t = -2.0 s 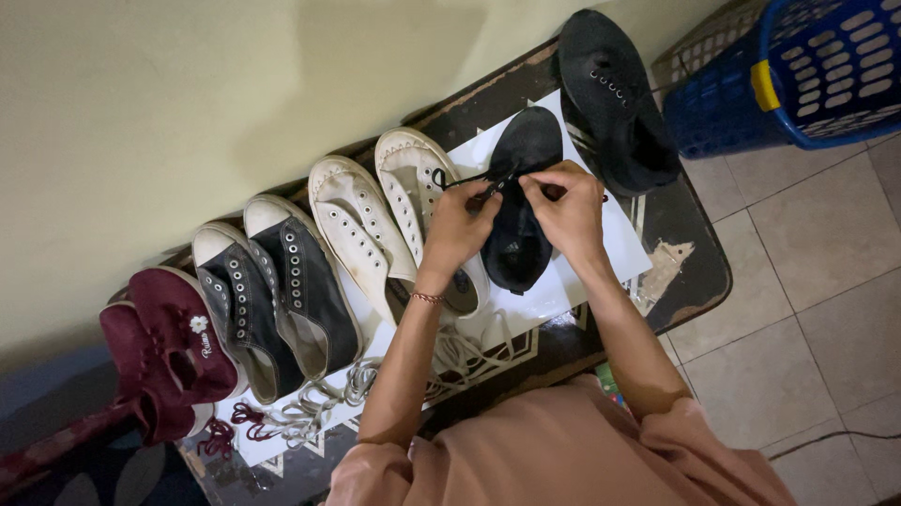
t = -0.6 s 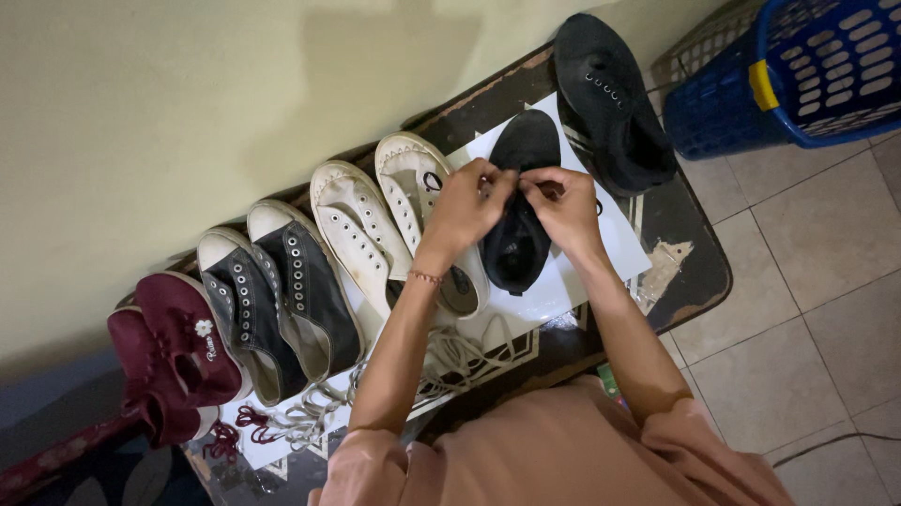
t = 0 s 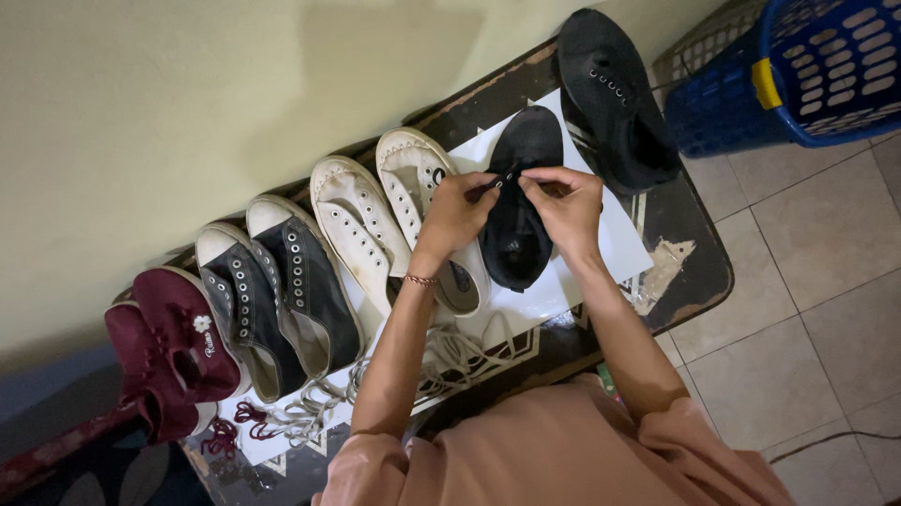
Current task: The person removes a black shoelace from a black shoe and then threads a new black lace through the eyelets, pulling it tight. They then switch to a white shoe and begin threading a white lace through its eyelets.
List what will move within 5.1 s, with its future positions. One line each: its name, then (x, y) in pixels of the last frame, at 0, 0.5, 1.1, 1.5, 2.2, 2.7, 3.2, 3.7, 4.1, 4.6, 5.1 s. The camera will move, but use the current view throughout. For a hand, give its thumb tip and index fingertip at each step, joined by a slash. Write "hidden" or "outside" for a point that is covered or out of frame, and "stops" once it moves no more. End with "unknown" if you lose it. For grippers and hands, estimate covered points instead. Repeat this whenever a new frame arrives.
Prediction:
black shoelace: (512, 174) (510, 175) (509, 174) (506, 179) (475, 186) (472, 204) (474, 204) (478, 192) (478, 189) (541, 184) (544, 183)
left hand: (497, 191)/(499, 181) (498, 192)/(500, 179) (501, 176)/(505, 166) (494, 177)/(493, 176) (435, 193)/(442, 196) (403, 250)/(403, 248) (437, 255)/(435, 238) (464, 177)/(455, 168) (464, 141)/(460, 130) (534, 191)/(534, 180) (535, 185)/(531, 178)
right hand: (524, 180)/(523, 173) (518, 182)/(520, 175) (517, 182)/(541, 174) (516, 197)/(546, 181) (494, 236)/(527, 217) (501, 225)/(532, 206) (507, 224)/(540, 199) (510, 223)/(540, 201) (537, 217)/(543, 202) (557, 199)/(552, 195) (560, 199)/(548, 191)

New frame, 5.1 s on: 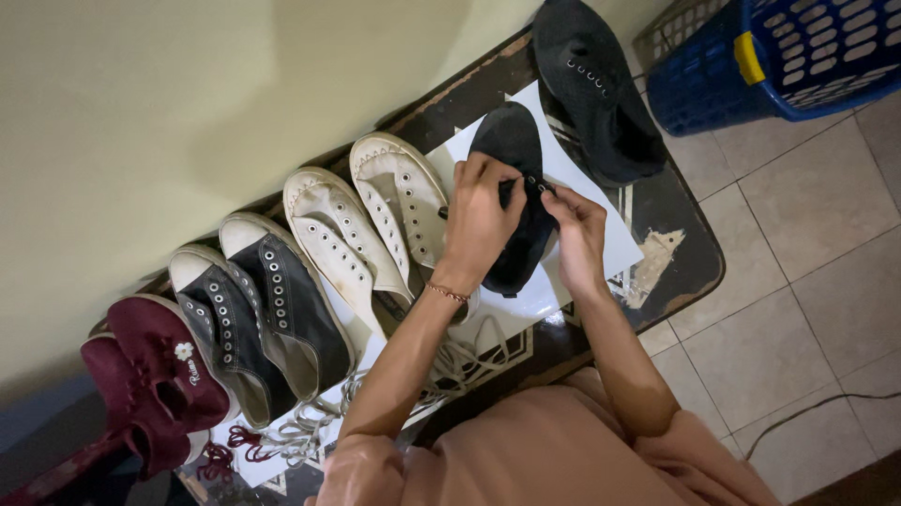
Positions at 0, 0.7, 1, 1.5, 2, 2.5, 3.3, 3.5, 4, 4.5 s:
black canvas shoe: (524, 201) (526, 202) (524, 202) (521, 197) (515, 202) (514, 197) (511, 184) stops
black shoelace: (528, 180) (532, 182) (533, 174) (547, 175) (572, 191) (564, 190) (524, 154) (526, 151) (555, 155) (547, 165)
left hand: (519, 183)/(515, 175) (524, 186)/(517, 178) (523, 184)/(520, 176) (514, 203)/(515, 159) (495, 201)/(482, 159) (487, 177)/(483, 171) (478, 159)/(478, 165) (476, 156)/(479, 161) (484, 177)/(465, 164) (500, 183)/(492, 173)
right hand: (547, 195)/(534, 187) (544, 196)/(532, 181) (549, 184)/(533, 172) (578, 176)/(568, 175) (666, 197)/(664, 197) (610, 197)/(613, 190) (562, 150)/(558, 157) (575, 148)/(572, 157) (688, 180)/(660, 188) (569, 158)/(571, 149)

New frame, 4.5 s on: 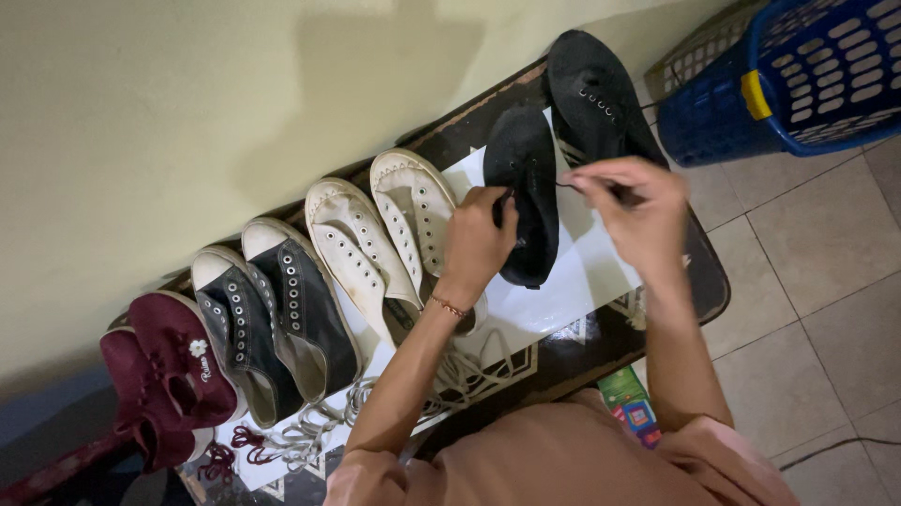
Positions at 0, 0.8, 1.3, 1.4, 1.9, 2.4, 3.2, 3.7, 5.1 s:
black shoelace: (558, 183) (515, 180) (514, 182) (515, 182) (514, 180) (509, 177) (467, 217) (465, 236) (475, 193)
left hand: (511, 198)/(505, 189) (500, 198)/(499, 194) (503, 198)/(500, 193) (504, 198)/(499, 194) (504, 185)/(505, 174) (498, 178)/(494, 178) (432, 246)/(428, 240) (434, 291)/(421, 284) (471, 188)/(465, 170)
right hand: (579, 177)/(581, 169) (524, 187)/(526, 178) (520, 187)/(522, 176) (520, 185)/(524, 176) (526, 187)/(529, 178) (525, 193)/(547, 171) (506, 219)/(534, 201) (520, 207)/(527, 205) (538, 209)/(535, 195)

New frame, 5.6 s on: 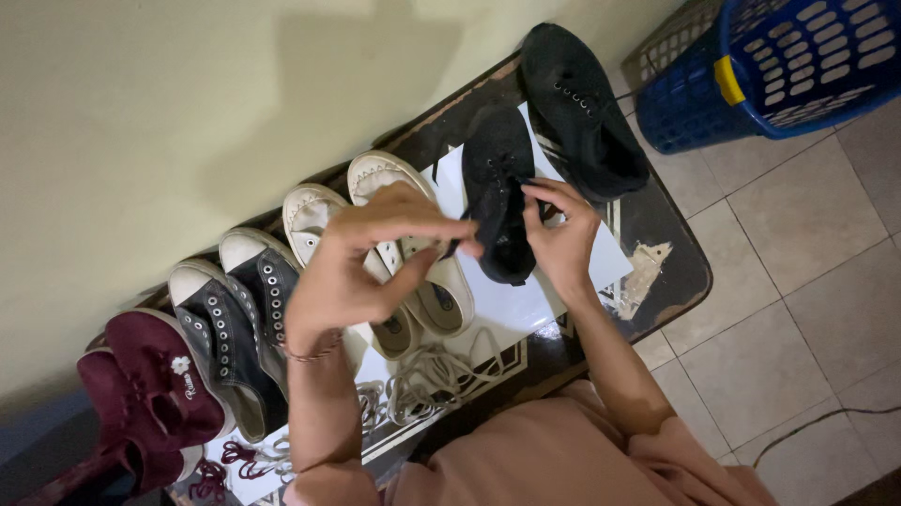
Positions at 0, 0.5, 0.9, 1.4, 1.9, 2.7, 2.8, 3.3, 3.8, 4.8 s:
black canvas shoe: (498, 194) (507, 192) (514, 193) (517, 194) (516, 193) (507, 190) (508, 191) (513, 199) (509, 198) (510, 180)
black shoelace: (463, 222) (501, 176) (519, 177) (520, 176) (521, 174) (560, 185) (562, 186) (556, 202) (532, 188) (517, 156)
left hand: (433, 255)/(471, 230) (513, 211)/(502, 188) (513, 186)/(513, 178) (515, 184)/(513, 180) (513, 182)/(512, 177) (500, 209)/(461, 152) (497, 210)/(466, 154) (502, 192)/(490, 189) (494, 182)/(487, 178) (487, 181)/(460, 172)
right hand: (531, 199)/(527, 184) (537, 191)/(535, 179) (541, 191)/(537, 177) (538, 190)/(534, 176) (532, 178)/(526, 176) (631, 199)/(635, 195) (632, 203)/(643, 199) (581, 215)/(589, 202) (551, 178)/(542, 191) (677, 215)/(659, 225)

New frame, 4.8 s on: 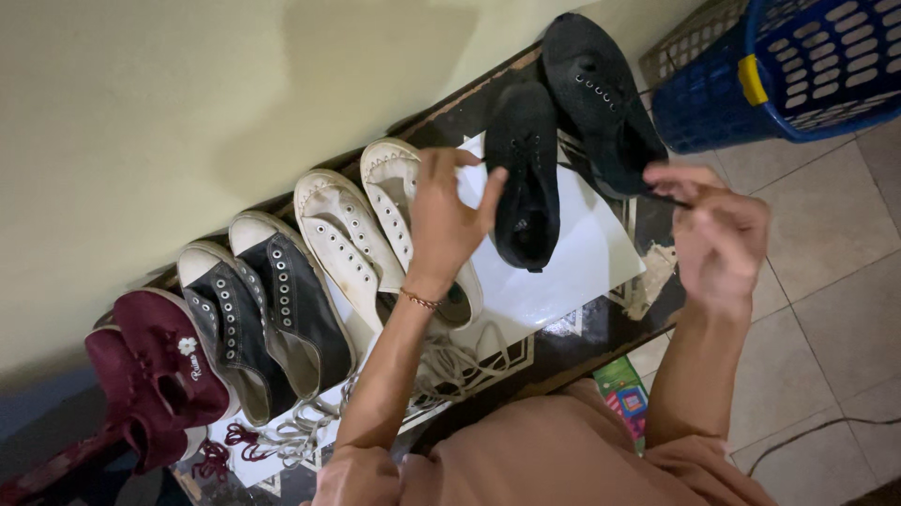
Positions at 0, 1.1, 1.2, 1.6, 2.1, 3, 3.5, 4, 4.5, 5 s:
black shoelace: (532, 152) (498, 164) stops
left hand: (500, 176)/(472, 165) (503, 186)/(504, 180) stops
right hand: (695, 220)/(675, 230) (524, 180)/(526, 172) (523, 179)/(524, 172) (522, 169)/(525, 160) (525, 177)/(529, 168) (525, 179)/(529, 168) (524, 175)/(526, 166) (529, 175)/(537, 168) (526, 177)/(533, 168) (524, 175)/(525, 166)

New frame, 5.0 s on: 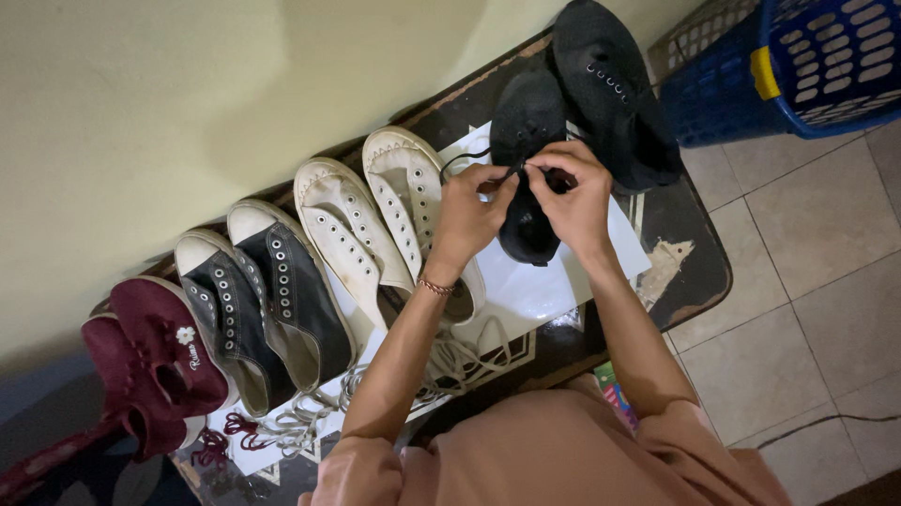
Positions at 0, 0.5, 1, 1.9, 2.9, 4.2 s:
black shoelace: (510, 156) (519, 158) (513, 166) (480, 160) (483, 204) (556, 164)
left hand: (514, 179)/(509, 170) (511, 168)/(514, 159) (505, 166)/(503, 165) (498, 203)/(490, 208) (474, 217)/(467, 223) (549, 171)/(550, 162)
right hand: (530, 169)/(531, 160) (530, 169)/(529, 163) (526, 174)/(528, 159) (547, 198)/(541, 185) (530, 189)/(537, 183) (567, 176)/(568, 163)

